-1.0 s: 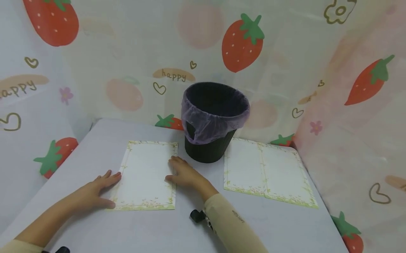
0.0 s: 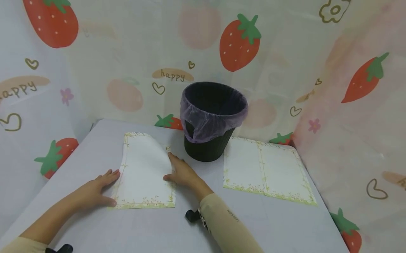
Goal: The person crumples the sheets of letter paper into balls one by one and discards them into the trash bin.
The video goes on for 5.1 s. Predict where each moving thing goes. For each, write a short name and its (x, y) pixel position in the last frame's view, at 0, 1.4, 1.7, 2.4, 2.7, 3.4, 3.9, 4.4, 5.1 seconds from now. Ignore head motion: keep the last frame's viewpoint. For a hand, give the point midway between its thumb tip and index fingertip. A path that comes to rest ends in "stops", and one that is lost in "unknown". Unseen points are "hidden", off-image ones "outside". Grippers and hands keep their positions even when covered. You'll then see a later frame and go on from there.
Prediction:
floral-bordered letter paper: (145, 172) (144, 165) (143, 162) (163, 150) (183, 144) (206, 134) (200, 147) (195, 145) (204, 157)
left hand: (123, 184) (121, 175) (119, 170) (130, 158) (148, 152) (170, 142) (190, 157) (193, 161) (194, 161)
right hand: (168, 161) (170, 162) (171, 161) (192, 157) (212, 154) (230, 145) (213, 151) (202, 154) (201, 161)

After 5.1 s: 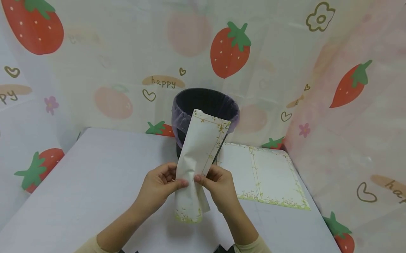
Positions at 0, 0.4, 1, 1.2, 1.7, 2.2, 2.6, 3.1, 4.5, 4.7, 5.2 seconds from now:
floral-bordered letter paper: (197, 166) (194, 173) (193, 184) (195, 186) (190, 180) (190, 187) (190, 192) (195, 192) (195, 192) (194, 193) (191, 191)
left hand: (186, 171) (185, 170) (187, 173) (188, 175) (184, 175) (184, 178) (184, 180) (193, 181) (188, 177) (186, 179) (189, 175)
right hand: (193, 170) (190, 176) (190, 188) (187, 185) (191, 171) (186, 176) (186, 184) (190, 177) (193, 175) (191, 176) (188, 178)

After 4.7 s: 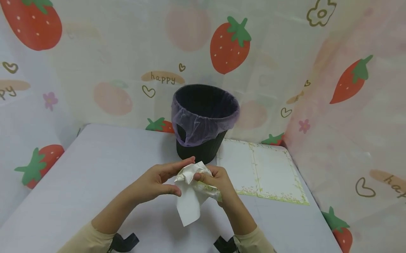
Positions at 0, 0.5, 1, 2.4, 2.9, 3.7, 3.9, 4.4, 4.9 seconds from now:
floral-bordered letter paper: (193, 188) (191, 186) (186, 186) (187, 180) (187, 178) (188, 178) (186, 175) (184, 172) (196, 175)
left hand: (186, 174) (189, 171) (184, 164) (188, 167) (185, 164) (191, 173) (189, 169) (182, 163) (191, 168)
right hand: (191, 172) (187, 174) (189, 180) (188, 170) (185, 179) (186, 171) (188, 171) (187, 174) (188, 168)

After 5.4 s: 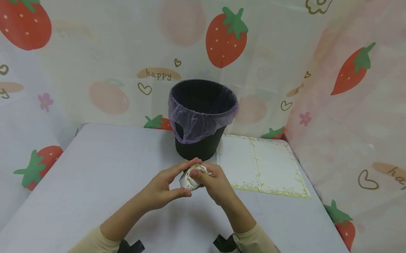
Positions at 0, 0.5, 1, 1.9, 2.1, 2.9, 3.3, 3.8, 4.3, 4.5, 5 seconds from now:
floral-bordered letter paper: (193, 177) (190, 173) (183, 168) (181, 169) (180, 172) (183, 172) (184, 171) (189, 165) (193, 162) (197, 158) (201, 156)
left hand: (193, 174) (190, 169) (183, 163) (183, 165) (181, 164) (182, 166) (181, 164) (184, 163) (183, 159) (180, 155) (173, 124)
right hand: (187, 171) (188, 163) (181, 169) (183, 168) (181, 168) (180, 169) (180, 170) (188, 165) (192, 160) (197, 157) (200, 154)

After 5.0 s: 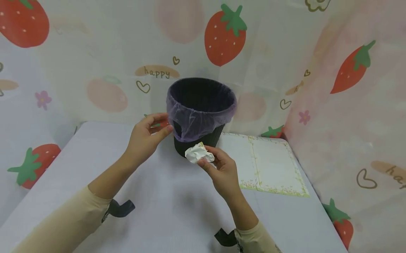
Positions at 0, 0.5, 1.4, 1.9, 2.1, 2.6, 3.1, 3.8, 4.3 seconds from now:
floral-bordered letter paper: (199, 154) (199, 154) (201, 152) (202, 145) (204, 137) (210, 105) (207, 86) (201, 74) (197, 93)
left hand: (171, 122) (174, 101) (178, 95) unknown
right hand: (198, 153) (198, 152) (201, 150) (202, 143) (205, 136) (209, 107) (205, 88) (199, 76) (200, 73)

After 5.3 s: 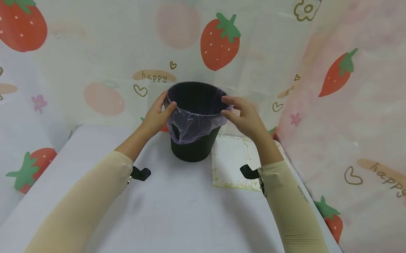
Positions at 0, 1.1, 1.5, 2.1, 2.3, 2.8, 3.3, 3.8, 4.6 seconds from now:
floral-bordered letter paper: (232, 162) (232, 162) (232, 162) (232, 162) (232, 162) (231, 163) (234, 171) (231, 184) (218, 204)
left hand: (172, 99) (194, 152) (212, 161) (215, 166) (215, 167) (213, 171) (212, 178) (206, 190) (188, 208)
right hand: (218, 107) (230, 135) (232, 142) (237, 149) (238, 151) (238, 156) (241, 162) (239, 169) (236, 177)

